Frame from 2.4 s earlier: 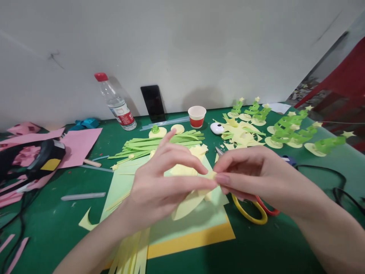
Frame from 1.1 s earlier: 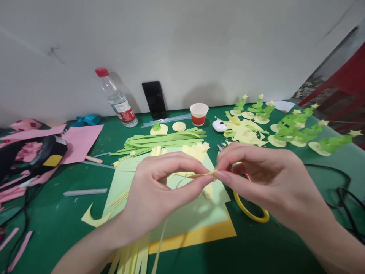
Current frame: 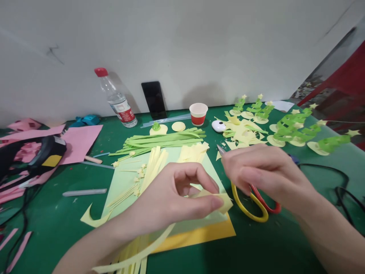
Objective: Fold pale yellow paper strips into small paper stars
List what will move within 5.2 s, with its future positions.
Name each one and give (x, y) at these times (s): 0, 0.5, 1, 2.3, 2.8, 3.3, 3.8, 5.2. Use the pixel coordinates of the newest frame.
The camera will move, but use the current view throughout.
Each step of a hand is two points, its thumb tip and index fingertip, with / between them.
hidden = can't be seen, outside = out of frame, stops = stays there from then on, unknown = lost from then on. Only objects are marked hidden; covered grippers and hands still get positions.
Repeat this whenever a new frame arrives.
pale yellow paper strip: (201, 195) (197, 187) (196, 178) (186, 159) (202, 159) (206, 158) (216, 142) (217, 160)
left hand: (225, 205)/(209, 205) (216, 195)/(199, 197) (212, 185)/(201, 189) (210, 171)/(213, 170) (210, 172)/(208, 178) (210, 178)/(234, 183) (205, 170)/(224, 174) (211, 181)/(205, 212)
right hand: (219, 175)/(260, 194) (216, 165)/(238, 186) (219, 176)/(233, 193) (219, 175)/(228, 208) (213, 175)/(233, 203) (217, 181)/(231, 199) (211, 175)/(216, 193) (209, 182)/(224, 212)

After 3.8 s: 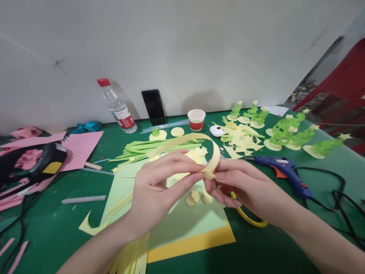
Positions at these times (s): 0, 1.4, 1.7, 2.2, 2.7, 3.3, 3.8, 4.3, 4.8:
pale yellow paper strip: (211, 148) (213, 166) (206, 166) (214, 167) (215, 172) (191, 160) (187, 166) (180, 161) (179, 163)
left hand: (202, 175)/(217, 179) (207, 186)/(202, 216) (205, 182)/(203, 218) (205, 190)/(196, 229) (209, 185)/(195, 215) (204, 175)/(212, 183) (203, 169)/(198, 168) (206, 175)/(206, 175) (204, 173)/(206, 178)
right hand: (207, 180)/(212, 197) (204, 186)/(219, 215) (202, 187)/(211, 195) (217, 181)/(207, 205) (216, 185)/(211, 200) (208, 180)/(211, 188) (207, 173)/(202, 175) (207, 176)/(212, 193) (208, 174)/(216, 190)

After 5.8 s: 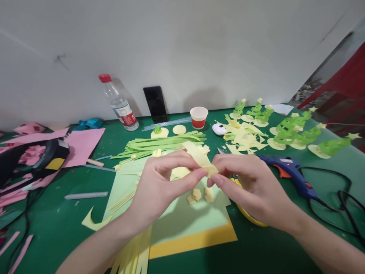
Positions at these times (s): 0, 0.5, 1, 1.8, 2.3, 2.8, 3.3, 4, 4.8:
pale yellow paper strip: (200, 158) (203, 160) (205, 162) (203, 161) (203, 162) (201, 160) (202, 160) (205, 157) (218, 155)
left hand: (208, 172)/(213, 180) (207, 173)/(214, 181) (208, 175)/(213, 184) (207, 169)/(208, 178) (206, 171)/(209, 175) (206, 171)/(209, 175) (209, 171)/(213, 179) (206, 183)/(225, 197) (215, 167)/(211, 180)
right hand: (211, 173)/(221, 195) (210, 177)/(223, 202) (206, 180)/(224, 204) (204, 176)/(223, 202) (204, 172)/(212, 206) (204, 173)/(218, 201) (203, 182)/(221, 210) (215, 189)/(238, 226) (212, 173)/(218, 182)

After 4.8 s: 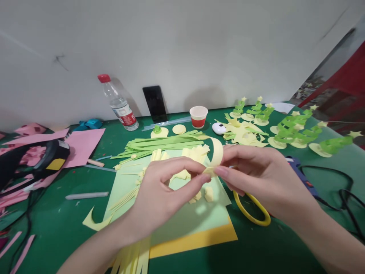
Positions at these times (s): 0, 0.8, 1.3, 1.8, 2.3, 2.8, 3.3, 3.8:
pale yellow paper strip: (217, 155) (222, 148) (238, 149) (205, 196) (191, 130) (172, 148) (186, 150) (253, 152)
left hand: (214, 166)/(210, 179) (206, 169)/(204, 197) (199, 169)/(203, 198) (195, 156)/(190, 182) (202, 162)/(201, 175) (200, 167)/(203, 169) (201, 170)/(213, 176) (199, 163)/(205, 169)
right hand: (211, 172)/(217, 182) (208, 169)/(207, 175) (215, 168)/(194, 185) (211, 160)/(204, 173) (203, 170)/(209, 179) (203, 172)/(213, 189) (207, 173)/(218, 196) (207, 169)/(209, 181)

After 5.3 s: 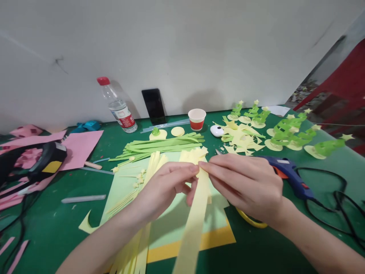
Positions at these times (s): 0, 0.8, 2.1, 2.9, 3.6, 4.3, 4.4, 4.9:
pale yellow paper strip: (199, 202) (180, 165) (176, 159) (208, 171) (224, 150) (220, 148) (220, 148) (226, 147)
left hand: (200, 162)/(196, 200) (202, 167)/(203, 175) (201, 164)/(197, 178) (200, 173)/(216, 173) (203, 169)/(209, 172) (201, 170)/(210, 175) (202, 171)/(209, 171) (208, 172)/(206, 162)
right hand: (212, 168)/(197, 175) (211, 166)/(210, 177) (214, 168)/(218, 186) (208, 180)/(221, 191) (204, 175)/(207, 188) (208, 170)/(212, 182) (209, 170)/(210, 177) (204, 170)/(214, 175)

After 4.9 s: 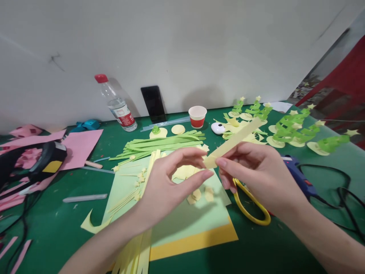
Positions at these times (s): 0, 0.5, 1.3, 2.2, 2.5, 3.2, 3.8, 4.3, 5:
pale yellow paper strip: (229, 144) (224, 154) (205, 152) (194, 166) (197, 169) (195, 163) (225, 182) (216, 159) (212, 156)
left hand: (211, 170)/(209, 160) (204, 167)/(210, 192) (198, 162)/(204, 169) (210, 175)/(212, 181) (213, 178)/(212, 176) (206, 172)/(213, 180) (206, 178)/(224, 186) (205, 169)/(209, 174) (204, 167)/(203, 150)
right hand: (206, 169)/(217, 173) (210, 165)/(206, 175) (209, 166)/(209, 178) (212, 170)/(208, 179) (215, 173)/(214, 180) (207, 175)/(222, 198) (211, 180)/(232, 207) (208, 172)/(215, 179) (201, 174)/(214, 172)

